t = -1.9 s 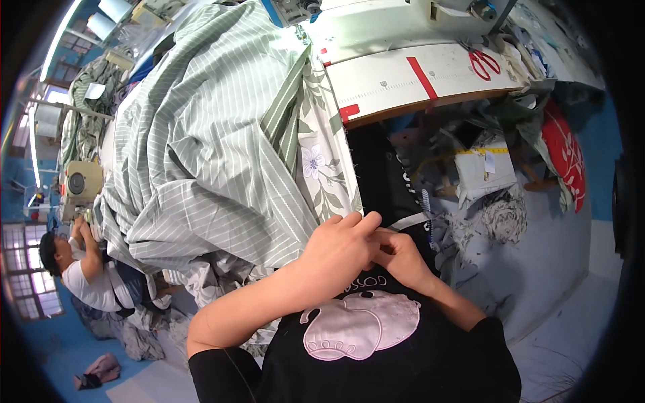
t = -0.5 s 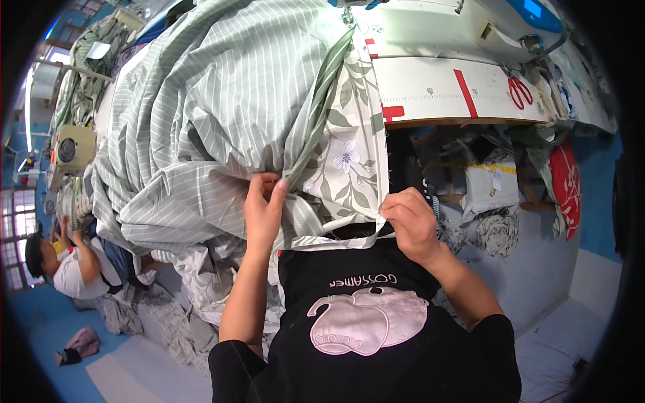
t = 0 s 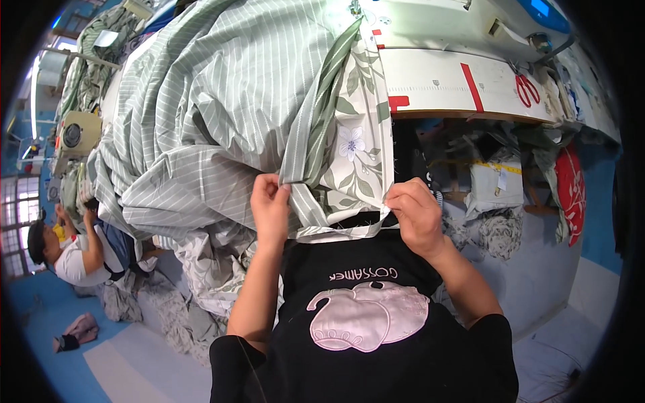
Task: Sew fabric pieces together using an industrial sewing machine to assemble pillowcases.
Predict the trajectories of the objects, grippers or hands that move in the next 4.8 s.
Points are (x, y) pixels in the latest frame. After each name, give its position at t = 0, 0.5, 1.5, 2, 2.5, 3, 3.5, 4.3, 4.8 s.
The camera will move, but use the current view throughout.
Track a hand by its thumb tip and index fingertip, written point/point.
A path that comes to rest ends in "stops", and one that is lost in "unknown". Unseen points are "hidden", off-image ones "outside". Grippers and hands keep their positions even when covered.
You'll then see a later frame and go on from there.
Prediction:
green striped and floral fabric: (250, 119) (244, 121) (267, 105) (252, 97) (242, 70) (247, 55) (288, 56) (278, 46) (277, 44)
long narrow fabric strip: (388, 197) (389, 195) (389, 186) (385, 180) hidden hidden hidden hidden hidden
left hand: (289, 187)/(274, 178) (275, 186)/(265, 178) (379, 234)/(379, 230) (337, 16)/(332, 1) (339, 20)/(334, 7) outside outside outside outside
right hand: (395, 205)/(394, 204) (396, 205)/(394, 204) (398, 216)/(397, 208) (395, 211)/(391, 206) (398, 218)/(396, 217) (394, 200)/(398, 200) (396, 163)/(394, 161) (390, 103)/(388, 96) (390, 90)/(380, 81)

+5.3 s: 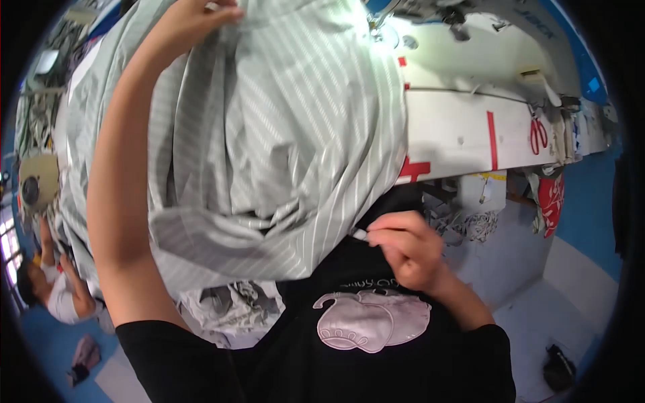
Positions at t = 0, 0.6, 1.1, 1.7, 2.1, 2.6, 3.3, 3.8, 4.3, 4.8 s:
green striped and floral fabric: (252, 141) (231, 167) (217, 174) (233, 179) (243, 158) (218, 153) (230, 209) (234, 216) (250, 213) (251, 220)
long narrow fabric strip: (361, 235) (356, 250) (356, 250) (356, 250) (338, 267) (307, 294) (252, 231) (301, 256) (340, 247) (240, 213)
left hand: (242, 20)/(235, 6) (205, 201)/(185, 190) (168, 162)/(165, 160) (106, 128)/(105, 126) (191, 134)/(178, 128) (191, 85)/(171, 58) (264, 257)/(271, 247) (319, 290)/(321, 277) (351, 269)/(345, 254) (251, 242)/(244, 227)
right hand: (385, 236)/(373, 228) (266, 228)/(253, 218) (259, 236)/(234, 233) (401, 266)/(398, 258) (411, 190)/(409, 167) (319, 377)/(316, 356) (365, 236)/(362, 217) (357, 263)/(355, 234) (363, 268)/(365, 244) (380, 268)/(379, 258)

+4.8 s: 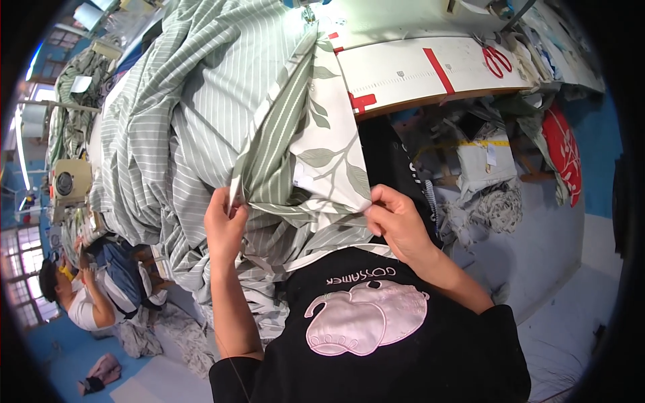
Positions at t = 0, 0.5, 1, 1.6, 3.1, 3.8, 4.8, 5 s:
green striped and floral fabric: (227, 151) (227, 145) (227, 145) (232, 142) (239, 129) (215, 110) (253, 66) (249, 71)
long narrow fabric strip: (238, 186) (213, 199) (361, 179) (363, 177) (372, 183) (348, 241) (326, 169) (323, 155)
left hand: (244, 207)/(239, 193) (205, 220)/(208, 219) (372, 244)/(382, 236) (369, 245)/(380, 234) (369, 229)/(365, 228) (298, 23)/(290, 12) outside outside
right hand: (365, 214)/(362, 203) (367, 222)/(363, 219) (377, 244)/(374, 244) (387, 207)/(383, 196) (385, 212)/(386, 207) (386, 210)/(381, 208) (370, 153)/(368, 151) (366, 136)/(364, 133)

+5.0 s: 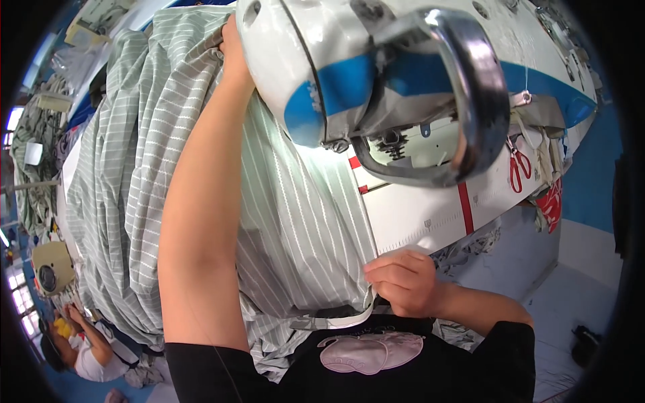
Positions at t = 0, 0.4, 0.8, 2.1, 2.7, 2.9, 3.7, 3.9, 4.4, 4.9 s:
green striped and floral fabric: (242, 201) (236, 195) (231, 178) (228, 250) (233, 296) (234, 308) (250, 367) (229, 364) (216, 342) (215, 326)
long narrow fabric strip: (348, 321) (349, 297) (344, 277) (308, 300) (308, 300) (337, 293) (304, 306) (296, 273) (352, 207) (340, 87)
left hand: (273, 18)/(258, 15) (256, 5)/(248, 9) (253, 16)/(239, 13) (122, 175)/(120, 175) (324, 336)/(320, 325) (336, 328)/(331, 318) (288, 357)/(281, 352) (292, 354)/(279, 352) (215, 344)/(194, 342) (235, 350)/(231, 343)
right hand: (384, 286)/(382, 286) (385, 250)/(377, 249) (380, 230)/(369, 226) (342, 339)/(335, 317) (350, 319)/(344, 300) (352, 326)/(348, 306) (326, 337)/(303, 334) (273, 312)/(237, 319) (150, 204)/(114, 151) outside

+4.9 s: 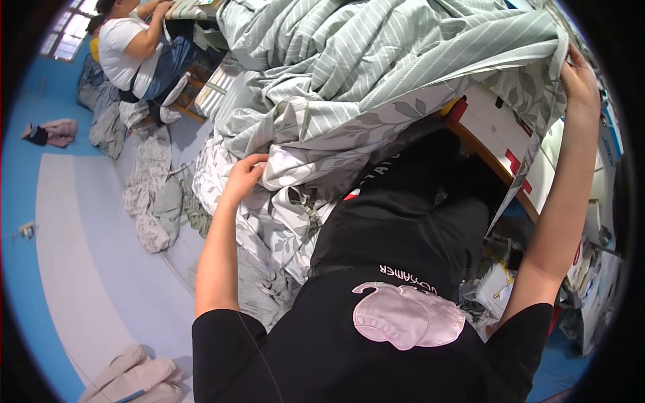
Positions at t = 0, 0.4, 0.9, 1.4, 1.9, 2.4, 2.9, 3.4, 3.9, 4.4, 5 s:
green striped and floral fabric: (343, 101) (339, 104) (345, 90) (349, 79) (387, 96) (410, 89) (404, 76) (451, 83) (451, 83) (454, 98) (465, 105)
long narrow fabric strip: (544, 111) (542, 122) (537, 127) (542, 121) (534, 193) (450, 245) (432, 213) (413, 138) (404, 152) (433, 215) (367, 109)
left hand: (263, 164)/(266, 157) (289, 163)/(289, 150) (220, 110)/(224, 108) (183, 81)/(187, 76) (127, 94)/(127, 93) (390, 63)/(383, 37) (367, 22)/(368, 9) (438, 150)/(441, 158) (426, 175)/(427, 175) (438, 239)/(448, 222) (370, 127)/(369, 121)
right hand: (565, 40)/(554, 26) (568, 43)/(556, 27) (566, 52)/(555, 40) (570, 65)/(560, 53) (556, 181)/(548, 160) (447, 246)/(445, 219) (438, 248)/(433, 234) (407, 334)/(411, 308) (458, 198)/(456, 192) (452, 231)/(448, 223) (450, 251)/(444, 248)

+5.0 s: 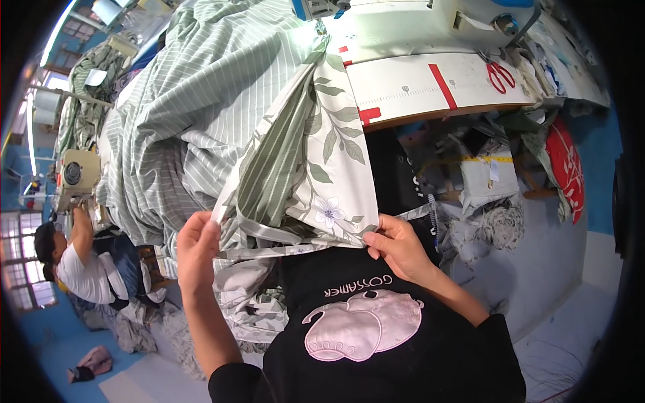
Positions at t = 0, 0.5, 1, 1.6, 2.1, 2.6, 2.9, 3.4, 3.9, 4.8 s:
green striped and floral fabric: (242, 146) (240, 153) (241, 152) (235, 141) (233, 144) (244, 132) (238, 126) (230, 119) (229, 88) (264, 82)
long narrow fabric strip: (222, 207) (367, 212) (369, 203) (375, 224) (374, 231) (377, 226) (362, 247) (349, 250) (349, 248) (336, 195)
left hand: (220, 228)/(217, 226) (364, 267)/(372, 261) (371, 262)/(381, 254) (266, 184)/(250, 168) (311, 229)/(311, 220) (370, 231)/(373, 226) (353, 141)/(356, 125) (305, 34)/(302, 25) (310, 28)/(308, 22) outside
right hand: (366, 235)/(360, 237) (374, 255)/(371, 252) (390, 235)/(385, 223) (385, 222)/(383, 222) (385, 223)/(383, 223) (386, 230)/(385, 224) (384, 226)/(380, 222) (384, 228)/(378, 222) (383, 235)/(384, 232) (378, 174)/(373, 168)

